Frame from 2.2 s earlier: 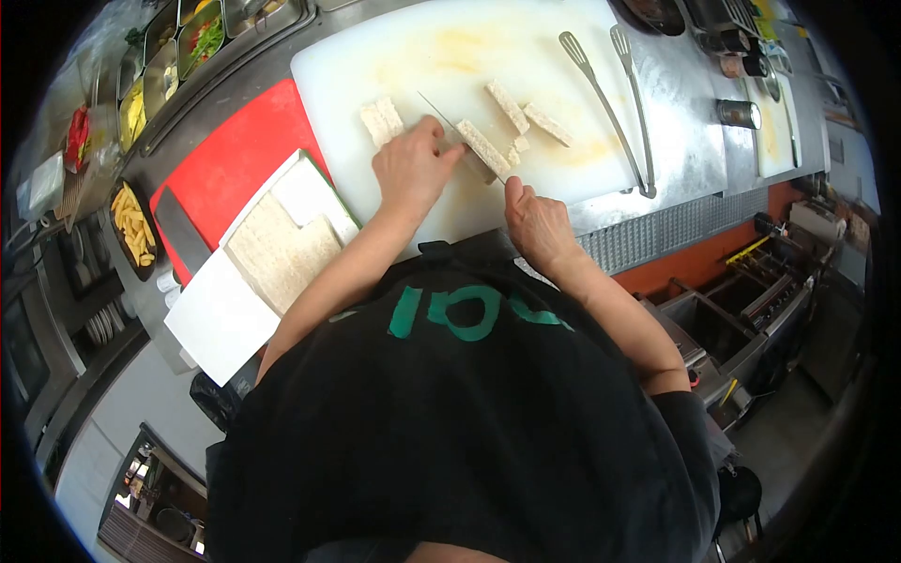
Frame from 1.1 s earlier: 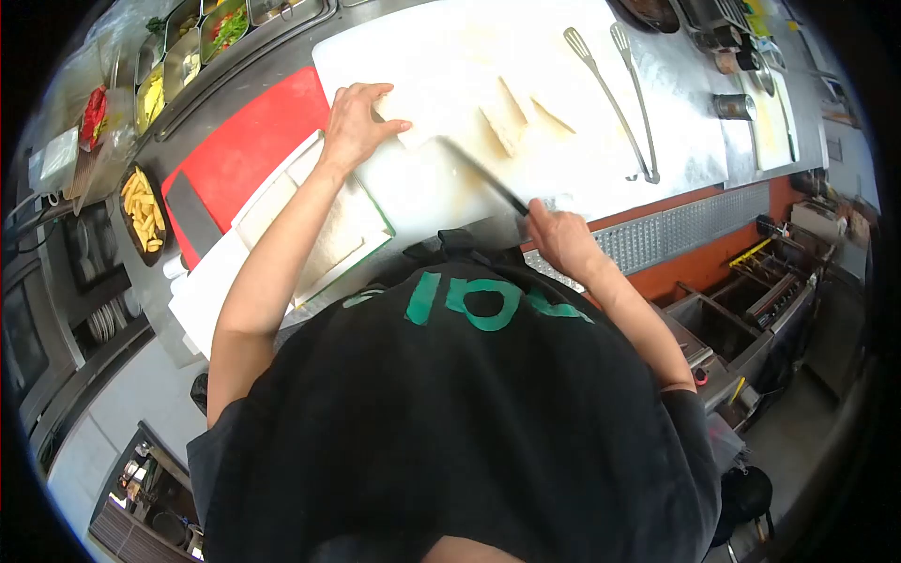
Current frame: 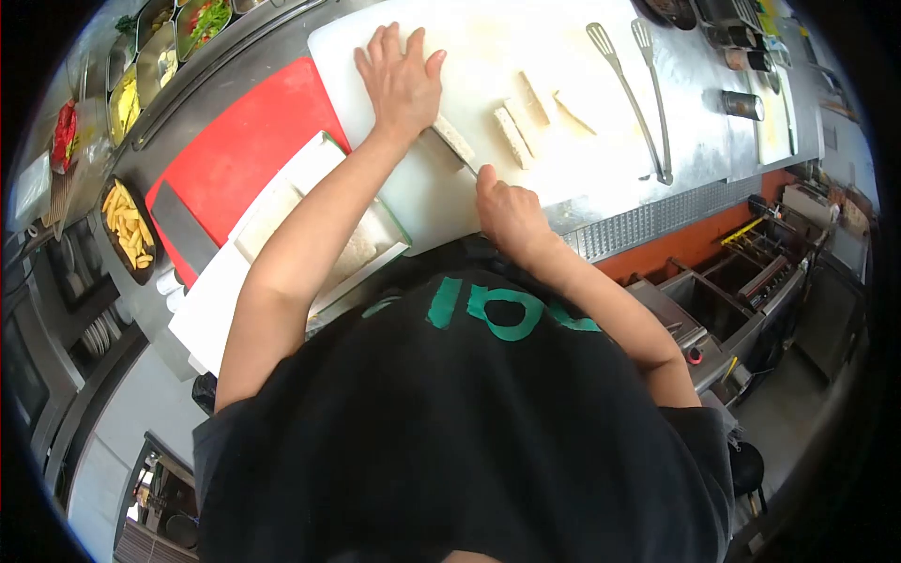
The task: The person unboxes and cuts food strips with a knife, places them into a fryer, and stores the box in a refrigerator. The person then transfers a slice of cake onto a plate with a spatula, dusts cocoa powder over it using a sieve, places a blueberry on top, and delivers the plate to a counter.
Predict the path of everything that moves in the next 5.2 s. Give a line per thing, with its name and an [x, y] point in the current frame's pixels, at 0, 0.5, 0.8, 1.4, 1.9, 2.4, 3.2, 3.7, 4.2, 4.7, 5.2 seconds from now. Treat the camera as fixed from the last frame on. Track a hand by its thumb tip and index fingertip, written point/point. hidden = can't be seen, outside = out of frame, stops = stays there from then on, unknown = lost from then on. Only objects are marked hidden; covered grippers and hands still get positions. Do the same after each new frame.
chef's knife with black handle: [462, 159] [556, 106] [611, 89] [627, 120] stops
pale food strips: [515, 129] [515, 129] [515, 129] [503, 121] [488, 125] [281, 277] [305, 523] [306, 534] [306, 534] [306, 534] hidden
left hand: [442, 56]/[421, 32] [387, 86]/[350, 78] [420, 156]/[392, 111] [479, 133]/[437, 111] [480, 90]/[495, 102] [217, 371]/[225, 343] outside/[296, 555] outside [330, 509]/[336, 513] [323, 494]/[332, 507] [326, 497]/[334, 506]
right hand: [492, 198]/[493, 190] [579, 170]/[586, 159] [626, 133]/[639, 130] [538, 100]/[549, 80] [507, 118]/[505, 113] [210, 385]/[203, 373] [230, 493]/[231, 489] [222, 510]/[224, 506] outside/[283, 562] [262, 531]/[272, 532] [264, 514]/[269, 507]

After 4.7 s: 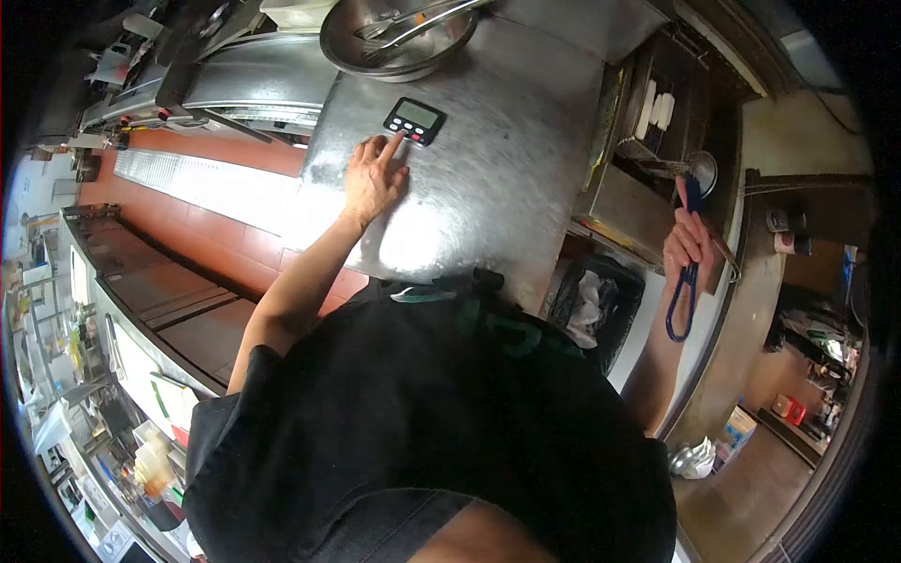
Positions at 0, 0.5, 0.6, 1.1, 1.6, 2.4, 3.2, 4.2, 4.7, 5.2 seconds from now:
printed cardboard food box: [207, 413] [207, 413] [207, 413] [207, 413] [207, 413] [207, 413] [179, 412] [193, 354] [248, 412] [257, 437]
wire fryer basket with blue handle: [659, 120] [655, 123] [655, 123] [647, 143] [647, 143] [647, 143] hidden hidden hidden hidden
left hand: [401, 169]/[402, 132] [405, 156]/[405, 126] [407, 153]/[406, 127] [409, 151]/[406, 125] [404, 146]/[406, 124] [382, 187]/[367, 155] [177, 422]/[165, 441] [189, 423]/[199, 411] [247, 488]/[251, 481] [258, 501]/[269, 483]
right hand: [699, 216]/[682, 181] [668, 215]/[650, 205] [676, 234]/[661, 224] [655, 304]/[645, 294] [625, 306]/[615, 296] [550, 317]/[546, 317] [176, 332]/[173, 328] [145, 362]/[154, 366] [194, 488]/[187, 510] [219, 505]/[222, 518]

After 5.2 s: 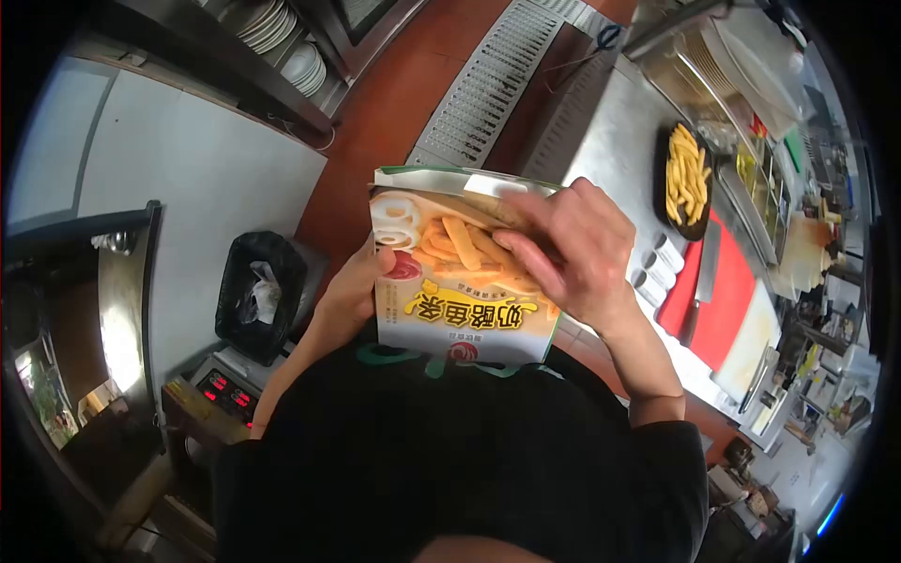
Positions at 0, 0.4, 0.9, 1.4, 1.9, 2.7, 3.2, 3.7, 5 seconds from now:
printed cardboard food box: [462, 267] [476, 255] [484, 226] [503, 237] [411, 457] [440, 260] [323, 86] outside hidden
left hand: [385, 246]/[423, 220] [396, 269]/[425, 225] [393, 268]/[426, 230] [404, 271]/[439, 226] [406, 256]/[440, 242] [363, 252]/[367, 245] [296, 177]/[311, 166] [337, 23]/[344, 30] unknown
right hand: [512, 240]/[520, 201] [519, 247]/[535, 204] [512, 232]/[527, 185] [520, 210]/[531, 179] [523, 228]/[534, 223] [535, 97]/[543, 93] outside outside [765, 111]/[759, 122]

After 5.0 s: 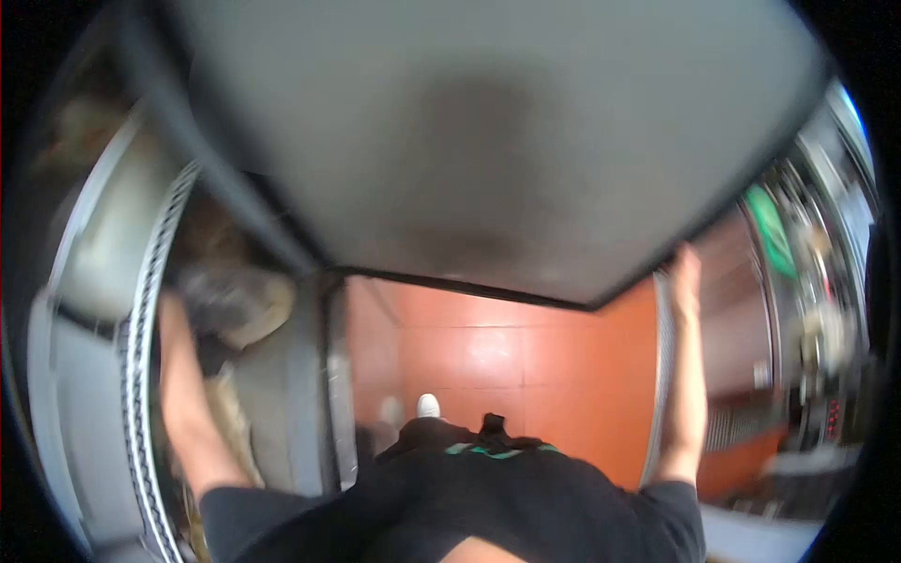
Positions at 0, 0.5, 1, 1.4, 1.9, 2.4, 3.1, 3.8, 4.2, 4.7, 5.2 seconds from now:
upright steel refrigerator door: [486, 148] [719, 484] hidden hidden hidden [838, 366] [838, 366] hidden hidden hidden hidden
small white plate: hidden hidden hidden hidden [770, 515] [758, 523] [786, 463] [780, 270] [768, 218] stops
small steel counter-fridge door: hidden [708, 239] [708, 239] [708, 239] [708, 239] [708, 239] [708, 239] [708, 239] [708, 239] [715, 240] [685, 208]
left hand: [163, 302]/[166, 310] [633, 452]/[650, 429] unknown
right hand: [680, 247]/[668, 242] [697, 425]/[705, 406] unknown

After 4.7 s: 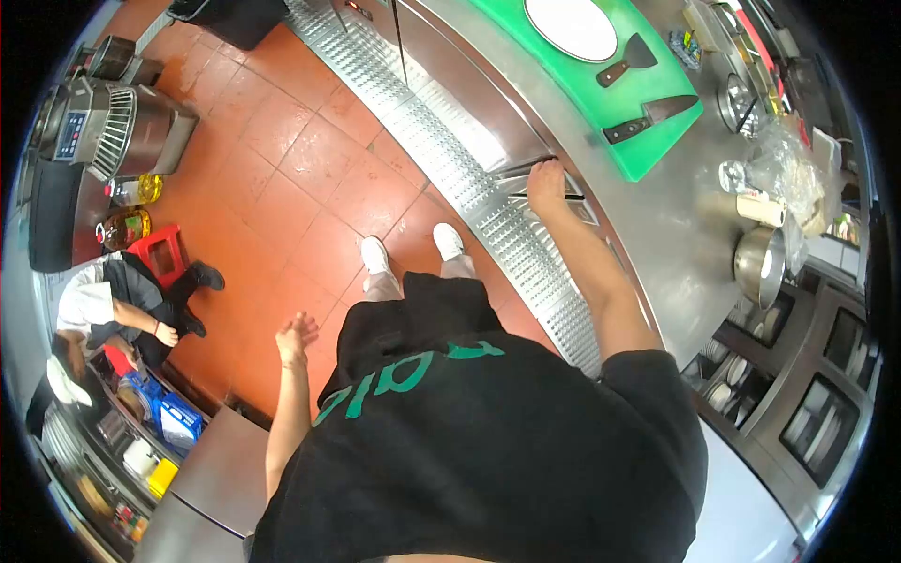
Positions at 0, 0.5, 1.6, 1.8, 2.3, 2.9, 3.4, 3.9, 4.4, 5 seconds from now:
small steel counter-fridge door: [472, 91] [367, 137] [324, 130] [330, 120] [342, 106] [374, 131] [542, 142] hidden hidden hidden
translucent cake dome lid: hidden hidden [574, 83] [546, 99] [499, 118] [497, 298] [658, 297] [682, 263] [674, 242] [700, 248]
white cake carrier tray: hidden hidden hidden hidden [513, 158] [469, 304] [617, 292] [646, 261] [641, 235] [671, 242]
left hand: [301, 312]/[307, 314] [317, 116]/[292, 104] [302, 116]/[274, 91] [307, 109]/[282, 90] [318, 104]/[290, 95] [355, 132]/[337, 123] [604, 236]/[599, 231] [662, 184]/[662, 177] [672, 157]/[669, 154] [681, 164]/[680, 158]
right hand: [528, 186]/[538, 175] [476, 171]/[478, 168] [576, 107]/[573, 103] [546, 113]/[544, 105] [495, 163]/[501, 156] [464, 397]/[482, 367] [586, 357]/[595, 340] [642, 346]/[634, 335] [625, 312]/[611, 304] [752, 315]/[742, 300]

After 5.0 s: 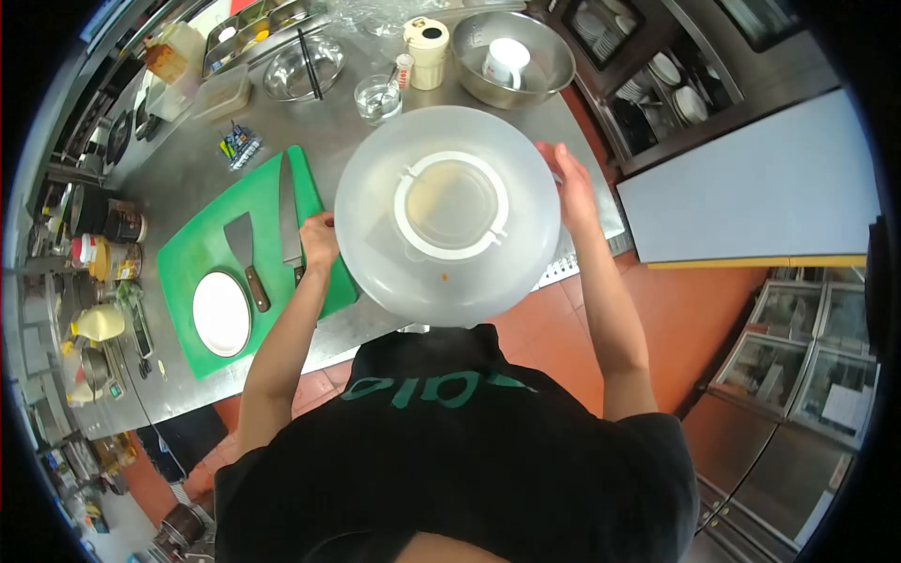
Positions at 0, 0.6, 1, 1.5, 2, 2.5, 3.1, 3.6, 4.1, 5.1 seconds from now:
translucent cake dome lid: [448, 213] [475, 205] [478, 198] [481, 190] [149, 168] [154, 187] stops
white cake carrier tray: [442, 236] [466, 226] [466, 226] [466, 226] [466, 226] [466, 226] [466, 226] [466, 226] [463, 226] [441, 230]
metal spatula with wooden handle: [244, 253] [244, 253] [244, 253] [244, 253] [244, 253] [244, 253] [242, 245] [435, 298] [418, 284] [556, 229]
left hand: [345, 220]/[340, 215] [357, 195]/[358, 193] [351, 196]/[380, 183] [331, 169]/[373, 164] [104, 309]/[97, 279] [150, 280]/[144, 268] [164, 306]/[166, 296] [322, 327]/[325, 308] [368, 279]/[370, 266] [361, 203]/[360, 200]
right hand: [560, 146]/[539, 149] [588, 187]/[561, 181] [593, 183]/[562, 172] [623, 173]/[594, 159] [221, 108]/[238, 93] [208, 207]/[223, 189] [253, 279]/[266, 262] [427, 335]/[444, 326] [414, 323]/[430, 318] [547, 255]/[550, 255]

